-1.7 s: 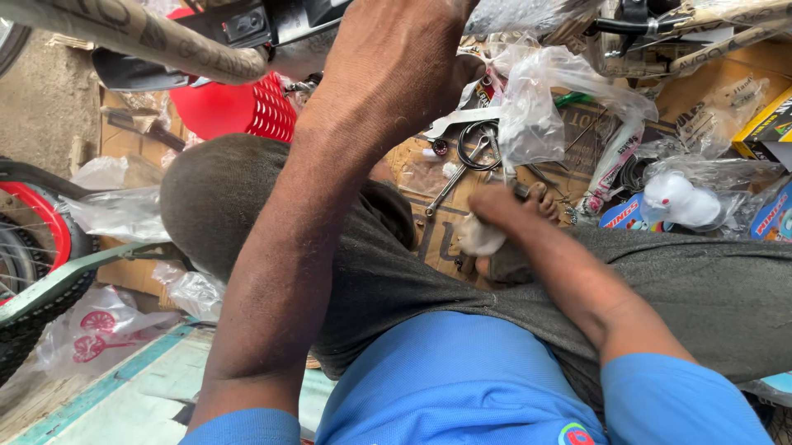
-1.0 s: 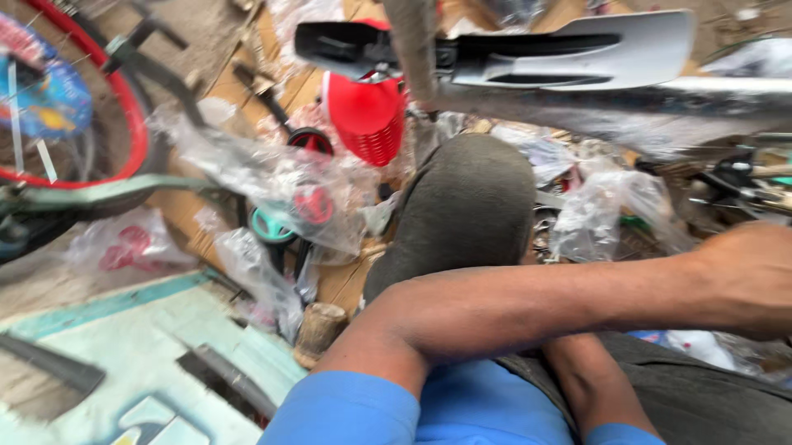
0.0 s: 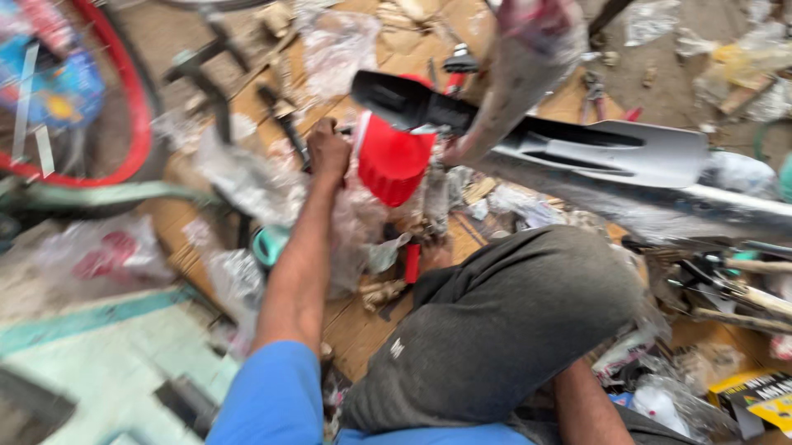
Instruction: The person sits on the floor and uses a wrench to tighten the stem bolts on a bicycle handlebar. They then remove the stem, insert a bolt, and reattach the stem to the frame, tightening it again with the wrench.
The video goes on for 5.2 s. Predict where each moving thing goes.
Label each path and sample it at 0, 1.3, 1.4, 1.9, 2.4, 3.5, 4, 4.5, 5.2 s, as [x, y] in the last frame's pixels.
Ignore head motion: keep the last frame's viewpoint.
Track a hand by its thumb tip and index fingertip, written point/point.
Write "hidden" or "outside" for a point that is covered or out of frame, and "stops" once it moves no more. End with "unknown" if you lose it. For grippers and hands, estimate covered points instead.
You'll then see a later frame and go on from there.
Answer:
dark steel axle bolt: hidden hidden hidden outside outside outside outside [781, 410] [763, 394]
round black bearing cup: hidden [782, 408] outside outside [750, 391] [753, 391] [766, 396] outside outside
left hand: [336, 130]/[337, 123] [586, 295]/[625, 285] [686, 336]/[745, 338] outside outside outside outside [751, 383]/[737, 372] [738, 403]/[735, 379]
right hand: [520, 289]/[518, 286] outside outside outside [759, 415]/[778, 390] [755, 414]/[783, 392] [766, 417]/outside outside [780, 427]/outside

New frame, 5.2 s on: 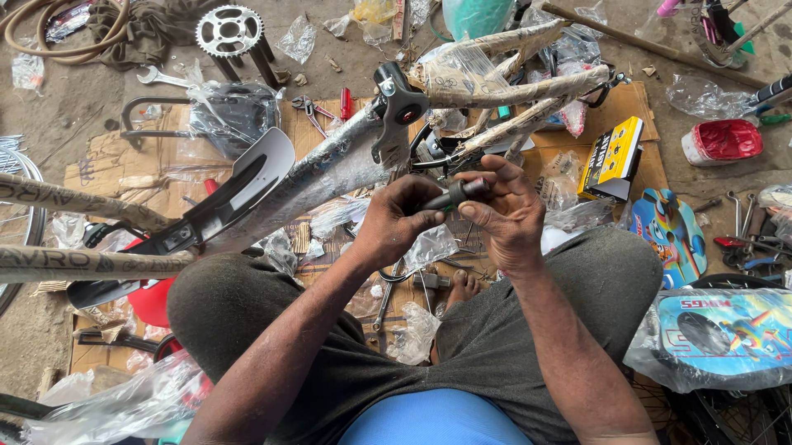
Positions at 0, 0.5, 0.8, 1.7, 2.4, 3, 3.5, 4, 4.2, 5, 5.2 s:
paper-wrapped bicycle frame with fork: [340, 158] [340, 158] [340, 158] [340, 158] [340, 158] [340, 158] [340, 158] [317, 205] [325, 211] [325, 206] [315, 216]
dark steel axle bolt: [448, 199] [427, 173] [392, 142] [362, 52] [368, 85] [366, 91] hidden hidden hidden hidden hidden
round black bearing cup: [475, 188] [452, 152] [405, 103] [360, 18] [360, 72] [359, 80] [371, 86] [389, 130] [394, 145] [396, 152] [391, 151]
left hand: [445, 218]/[439, 203] [418, 173]/[423, 179] [374, 134]/[379, 130] [350, 111]/[343, 109] [348, 114]/[343, 110] [347, 115]/[343, 111] [346, 116]/[342, 119] [351, 173]/[336, 182] [350, 179]/[344, 184] [358, 155]/[355, 138] [357, 154]/[353, 135]
right hand: [467, 209]/[485, 160] [456, 172]/[447, 145] [423, 84]/[412, 84] outside/[358, 6] [338, 52]/[354, 62] [337, 64]/[352, 74] [345, 75]/[360, 84] [372, 120]/[388, 138] [377, 130]/[389, 151] [403, 145]/[387, 148] [404, 145]/[389, 146]

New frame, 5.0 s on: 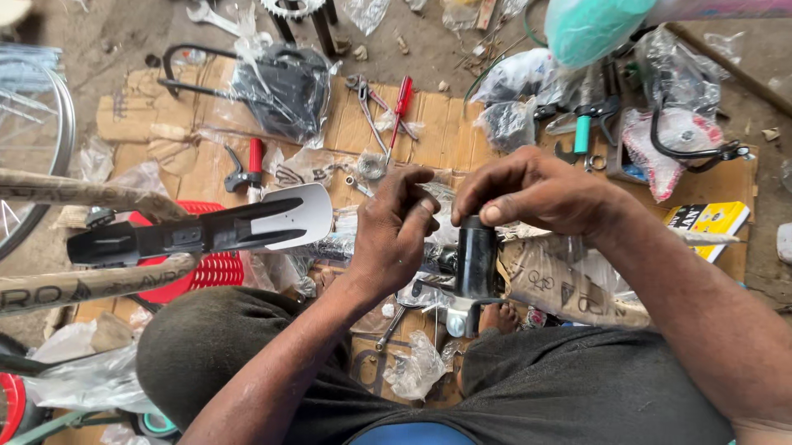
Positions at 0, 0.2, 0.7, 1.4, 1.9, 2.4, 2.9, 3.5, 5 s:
paper-wrapped bicycle frame with fork: [371, 247] [351, 261] stops
right hand: [491, 221]/[466, 210] [493, 225]/[470, 213] [464, 226]/[456, 223] [476, 219]/[451, 209] [459, 215]/[450, 218] [472, 217]/[448, 210] [451, 219]/[441, 216] [461, 221]/[447, 214] [454, 221]/[444, 222]

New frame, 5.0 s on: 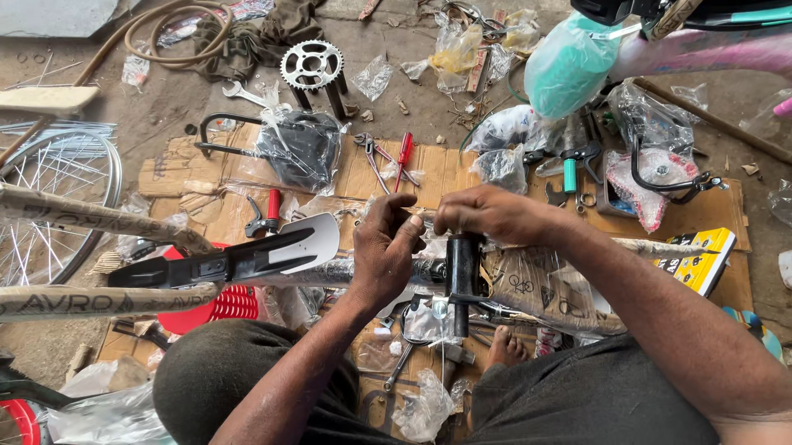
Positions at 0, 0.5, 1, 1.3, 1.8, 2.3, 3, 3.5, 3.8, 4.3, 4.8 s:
round black bearing cup: [463, 235] [461, 234] [459, 236] [460, 235] [459, 236] [460, 233] [455, 225] [443, 210] [437, 201] [447, 190] [450, 194]
left hand: [416, 217]/[413, 201] [414, 216]/[412, 201] [414, 215]/[411, 200] [414, 216]/[411, 200] [415, 217]/[411, 200] [419, 218]/[414, 201] [414, 216]/[410, 205] [417, 211]/[418, 199] [422, 182]/[424, 173] [441, 178]/[439, 171] [439, 185]/[439, 180]
right hand: [445, 227]/[438, 232] [452, 226]/[435, 226] [442, 229]/[436, 233] [447, 228]/[436, 227] [449, 231]/[436, 225] [449, 230]/[431, 232] [438, 212]/[456, 229] [449, 209]/[432, 199] [435, 191]/[427, 186] [440, 178]/[440, 183] [446, 179]/[435, 183]

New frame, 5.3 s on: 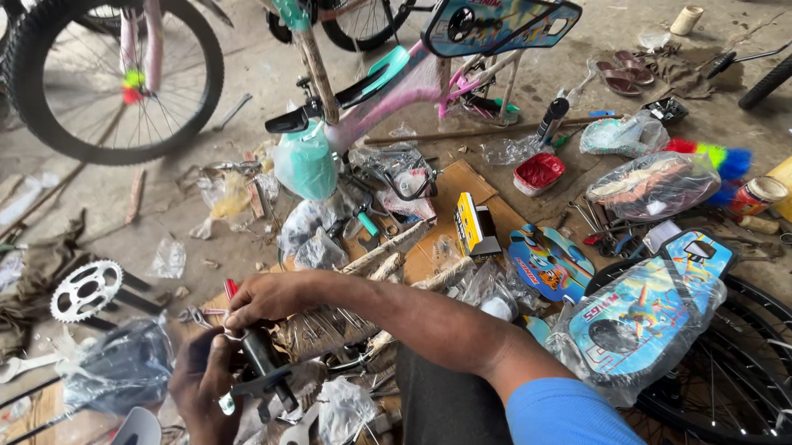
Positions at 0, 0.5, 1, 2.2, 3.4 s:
paper-wrapped bicycle frame with fork: [223, 418] [223, 418] [223, 418] [223, 418] [201, 429]
round black bearing cup: [249, 331] [252, 339] [271, 332] [241, 343] [198, 341]
left hand: [220, 340]/[224, 331] [220, 343]/[221, 337] [220, 335]/[216, 330] [214, 355]/[207, 348] [223, 315]/[246, 317]
right hand: [230, 328]/[232, 332] [238, 334]/[236, 338] [239, 333]/[237, 327] [231, 334]/[227, 332] [293, 295]/[294, 277]

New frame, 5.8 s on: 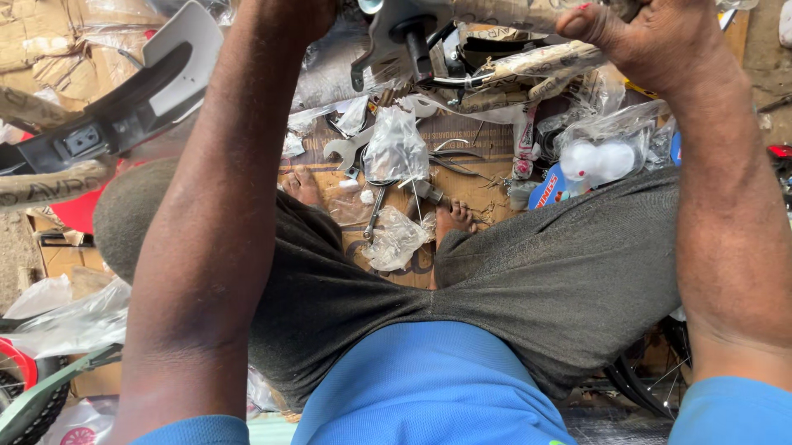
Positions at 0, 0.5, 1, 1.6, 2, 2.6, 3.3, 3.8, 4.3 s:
paper-wrapped bicycle frame with fork: [328, 68] [321, 68] [311, 69] [326, 90] [278, 86] [299, 92] [331, 76] [332, 65] [327, 50]

